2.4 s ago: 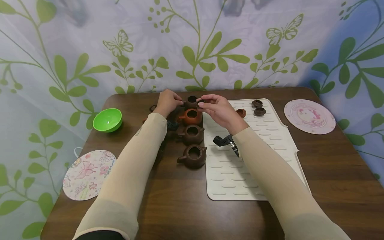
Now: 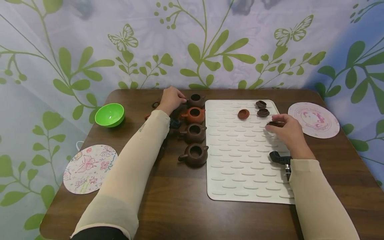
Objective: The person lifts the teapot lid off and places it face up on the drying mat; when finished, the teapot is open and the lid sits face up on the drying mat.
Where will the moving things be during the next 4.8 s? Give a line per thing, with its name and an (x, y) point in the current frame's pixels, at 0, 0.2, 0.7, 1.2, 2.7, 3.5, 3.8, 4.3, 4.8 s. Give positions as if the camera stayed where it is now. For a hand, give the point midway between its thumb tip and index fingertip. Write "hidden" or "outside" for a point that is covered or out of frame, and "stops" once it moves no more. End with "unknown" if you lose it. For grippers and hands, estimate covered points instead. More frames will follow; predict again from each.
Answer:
left hand: (188, 100) (188, 100) (188, 100) (187, 99) (141, 132) (140, 148) stops
right hand: (272, 122) (273, 121) (274, 120) (275, 120) (191, 128) (143, 150) stops

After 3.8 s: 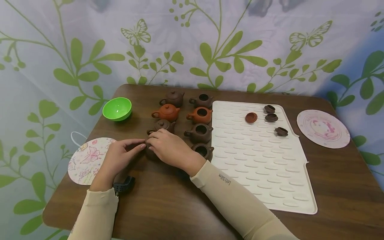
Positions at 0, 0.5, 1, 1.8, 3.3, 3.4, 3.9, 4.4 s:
round dark brown teapot lid: hidden hidden (154, 143) (148, 147) (232, 118) (237, 121) (248, 127) (246, 128)
right hand: (150, 144) (152, 143) (151, 144) (148, 145) (231, 116) (237, 119) (248, 125) (247, 127)

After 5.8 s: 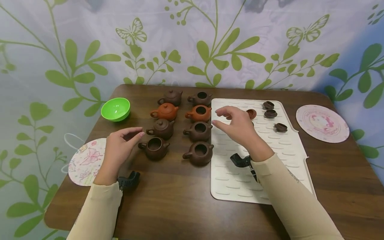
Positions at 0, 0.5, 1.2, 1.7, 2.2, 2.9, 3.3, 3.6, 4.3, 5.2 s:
brown clay teapot lid: (161, 124) (161, 124) (161, 124) (161, 124) (160, 123) (174, 116) (199, 106) (213, 104) (247, 114) (264, 125)
left hand: (145, 131) (153, 128) stops
right hand: (217, 118) (165, 126) (161, 125) (160, 125) (161, 122) (177, 115) (202, 101) (218, 94) (249, 113) (266, 123)

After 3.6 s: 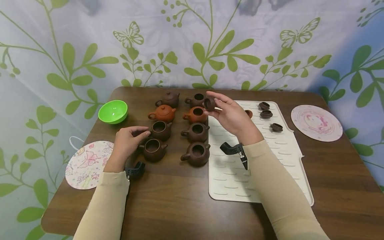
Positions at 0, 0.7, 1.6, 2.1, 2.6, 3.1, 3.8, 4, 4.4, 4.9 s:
brown clay teapot lid: (209, 104) (242, 114) (260, 125) stops
left hand: (151, 131) (151, 131) (150, 131) (150, 131) (151, 131) (150, 131) (151, 130) (151, 126) (148, 115) (147, 114)
right hand: (213, 95) (244, 113) (262, 123) (259, 124) (261, 125) (264, 124) (263, 118) (253, 115) (222, 104) (185, 101)

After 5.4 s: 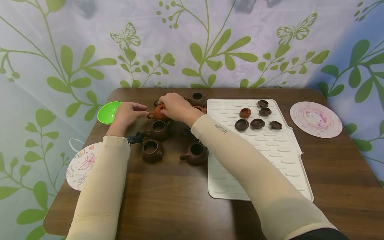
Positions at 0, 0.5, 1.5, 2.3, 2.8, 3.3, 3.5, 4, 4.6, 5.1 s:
orange clay teapot lid: (161, 109) (161, 109) (158, 105) (194, 101) (218, 107) (250, 114) (258, 120) (256, 136) (254, 137) (254, 138)
right hand: (162, 108) (163, 109) (162, 103) (198, 94) (216, 100) (244, 112) (254, 115) (253, 135) (252, 136) (258, 136)

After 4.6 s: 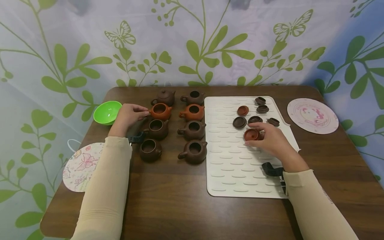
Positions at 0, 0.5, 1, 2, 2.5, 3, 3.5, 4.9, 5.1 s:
purple-brown teapot lid: (164, 94) (164, 94) (164, 94) (164, 94) (161, 93) (163, 93) (162, 93) (228, 100) (245, 109)
left hand: (150, 112) (150, 112) (145, 106) (155, 102) stops
right hand: (250, 134) (256, 134) (256, 127) (175, 97) (163, 92) (164, 92) (164, 89) (224, 99) (243, 106)

